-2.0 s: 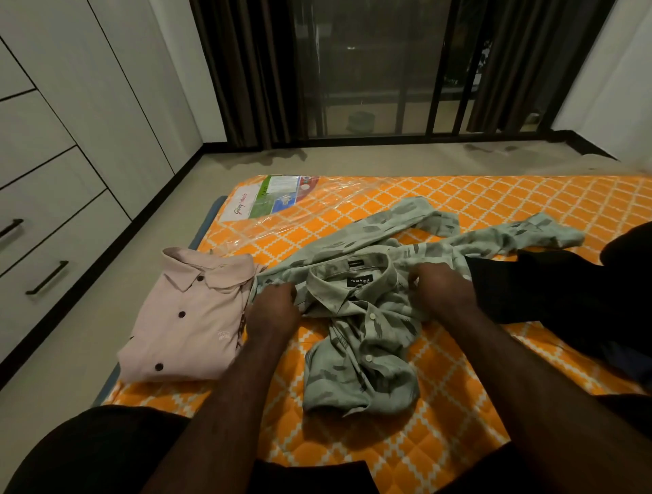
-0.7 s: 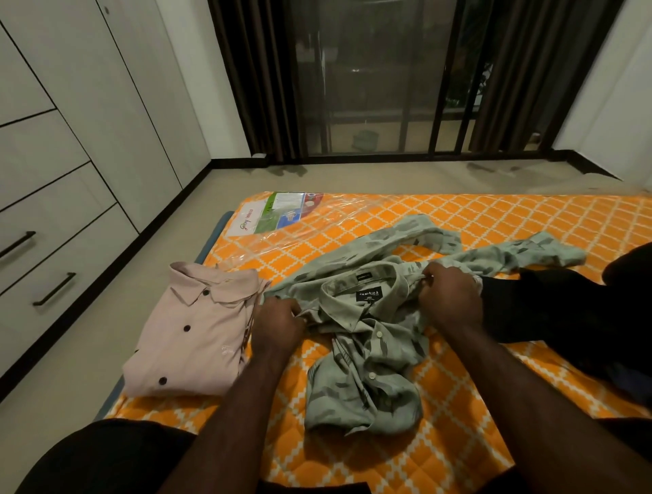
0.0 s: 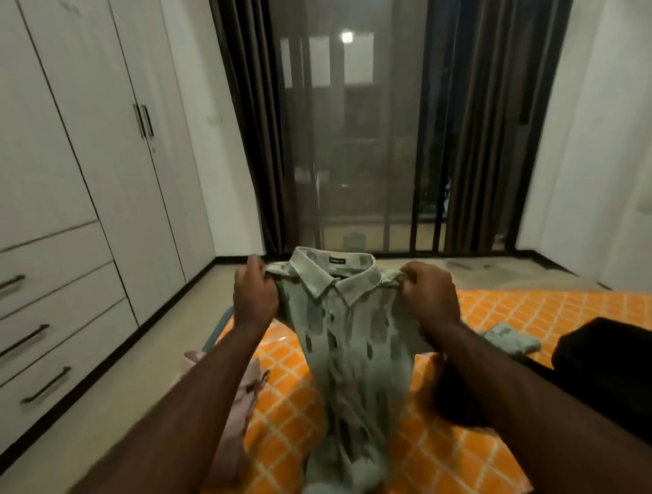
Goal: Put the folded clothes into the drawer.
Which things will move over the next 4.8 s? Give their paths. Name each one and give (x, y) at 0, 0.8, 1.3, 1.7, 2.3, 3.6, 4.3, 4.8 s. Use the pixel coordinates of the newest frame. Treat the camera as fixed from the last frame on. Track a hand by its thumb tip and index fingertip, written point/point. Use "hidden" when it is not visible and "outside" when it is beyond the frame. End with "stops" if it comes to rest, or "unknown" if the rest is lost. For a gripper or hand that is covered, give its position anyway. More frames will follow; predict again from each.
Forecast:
green patterned long-sleeve shirt: (351, 377) (363, 209) (360, 238) (371, 237) (357, 192) (354, 340) (351, 344) (356, 352)
left hand: (261, 281)/(263, 276) outside/(236, 6) (228, 59)/(228, 70) (279, 124)/(272, 131) (293, 118)/(286, 124) (320, 415)/(326, 392) (317, 412)/(323, 399) (325, 409)/(332, 402)
right hand: (402, 277)/(400, 279) (487, 0)/(478, 7) (454, 39)/(455, 42) (442, 101)/(447, 97) (422, 104)/(420, 106) (381, 421)/(387, 384) (406, 424)/(395, 418) (435, 386)/(423, 383)

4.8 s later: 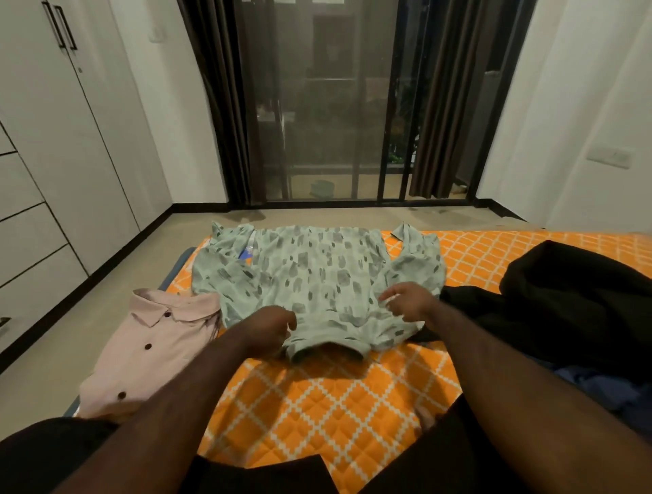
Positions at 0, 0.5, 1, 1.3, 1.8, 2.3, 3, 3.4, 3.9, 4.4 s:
left hand: (286, 331)/(294, 325) (393, 295)/(390, 276) (419, 317)/(405, 310) (424, 322)/(427, 326) (412, 293)/(408, 293) (411, 264)/(409, 281) (381, 253)/(372, 248) (360, 241)/(356, 244) (271, 231)/(264, 232) (237, 246)/(230, 249)
right hand: (394, 306)/(382, 305) (431, 285)/(429, 287) (427, 291)/(429, 297) (421, 296)/(423, 301) (414, 297)/(414, 296) (410, 284)/(406, 282) (369, 296)/(365, 287) (361, 296)/(351, 293) (342, 318)/(332, 282) (368, 325)/(351, 312)

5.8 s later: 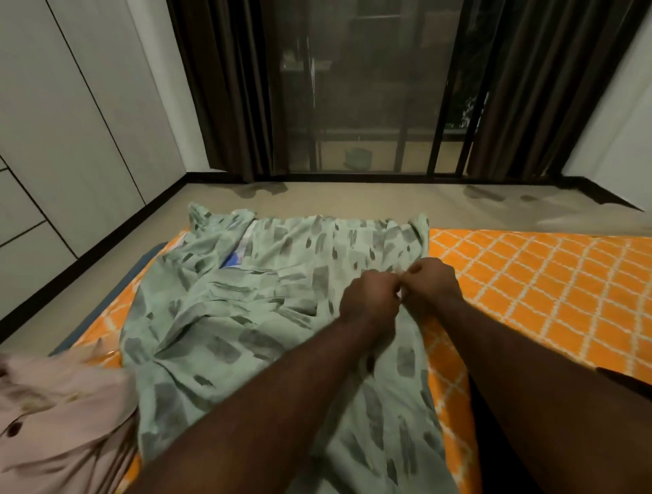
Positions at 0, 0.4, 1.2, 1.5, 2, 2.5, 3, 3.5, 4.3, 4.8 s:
green patterned long-sleeve shirt: (301, 321) (299, 319) (281, 317) (272, 317) (286, 288) (299, 361) (280, 401) (294, 400) (300, 306) (302, 307)
left hand: (393, 289)/(399, 291) (397, 279)/(383, 285) (350, 247)/(350, 257) (318, 254)/(321, 271) (323, 311)/(304, 305) (332, 482)/(334, 419) outside outside (373, 244)/(354, 227) (371, 256)/(353, 235)
right hand: (404, 274)/(407, 283) (392, 276)/(414, 271) (385, 223)/(380, 225) (332, 206)/(339, 218) (327, 297)/(330, 274) (333, 466)/(334, 401) outside/(330, 470) (310, 468)/(351, 471) (384, 234)/(387, 231) (374, 249)/(383, 229)

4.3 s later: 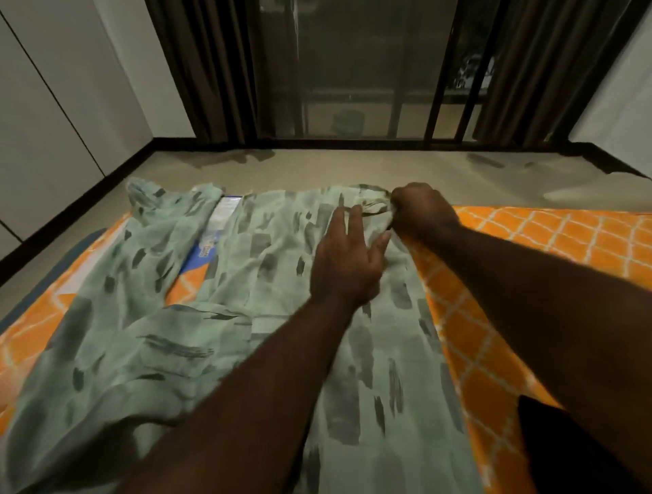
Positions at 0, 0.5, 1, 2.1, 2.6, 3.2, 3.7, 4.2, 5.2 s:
green patterned long-sleeve shirt: (285, 311) (288, 319) outside outside outside outside outside outside (305, 362)
left hand: (381, 232)/(355, 208) (380, 249)/(355, 219) outside outside outside (130, 461)/(117, 390) (183, 374)/(175, 434) (200, 419)/(237, 404) (336, 418)/(295, 463)
right hand: (393, 215)/(395, 211) (384, 240)/(394, 210) outside/(285, 481) outside outside outside outside (532, 465)/(507, 287) (415, 267)/(431, 287)

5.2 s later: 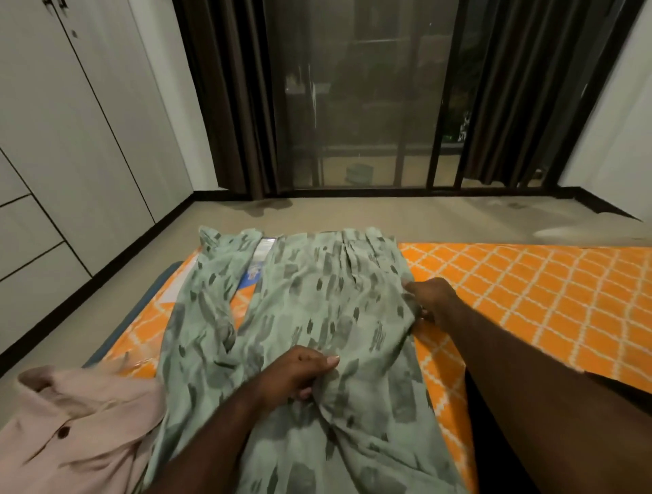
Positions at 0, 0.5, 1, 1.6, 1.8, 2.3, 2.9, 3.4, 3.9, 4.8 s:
green patterned long-sleeve shirt: (321, 341) (330, 376) (306, 424) (310, 401) (318, 393) (320, 402) (311, 391) (309, 405) (299, 425) (300, 441)
left hand: (339, 358)/(316, 386) (350, 395)/(314, 379) outside/(330, 453) (332, 448)/(319, 400) (337, 414)/(322, 364) (315, 406)/(288, 367) (363, 431)/(326, 385) (349, 471)/(325, 402) outside/(231, 451) (213, 476)/(197, 463)
right hand: (397, 283)/(410, 299) (389, 408)/(431, 391) outside/(360, 483) outside/(359, 489) outside/(376, 477) outside (377, 478)/(394, 416) (347, 470)/(360, 402) outside outside/(294, 484)

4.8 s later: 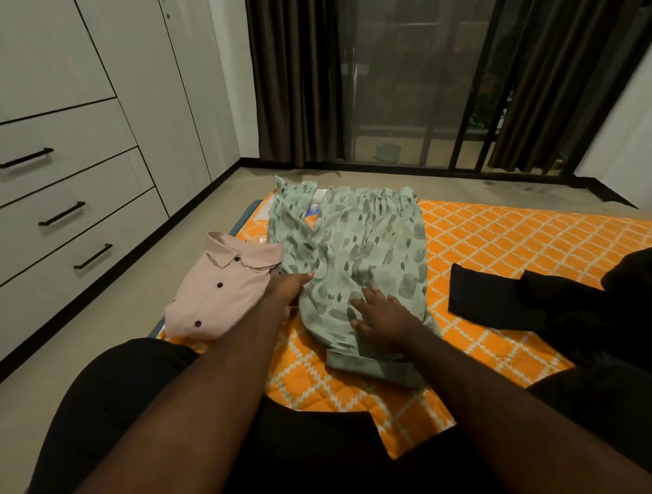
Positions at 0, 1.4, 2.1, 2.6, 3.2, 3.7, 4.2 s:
green patterned long-sleeve shirt: (359, 270) (383, 267) (381, 262) (373, 262) (385, 262) (385, 261) (391, 265)
left hand: (318, 276)/(305, 278) (384, 294)/(385, 264) (388, 275)/(385, 297) (333, 220)/(321, 214) (367, 198)/(361, 195) (366, 253)/(358, 263) (390, 251)/(369, 249)
right hand: (352, 318)/(352, 295) (357, 305)/(364, 273) (386, 251)/(388, 243) (348, 196)/(353, 200) (385, 180)/(389, 183) (366, 242)/(382, 237) (394, 247)/(396, 248)

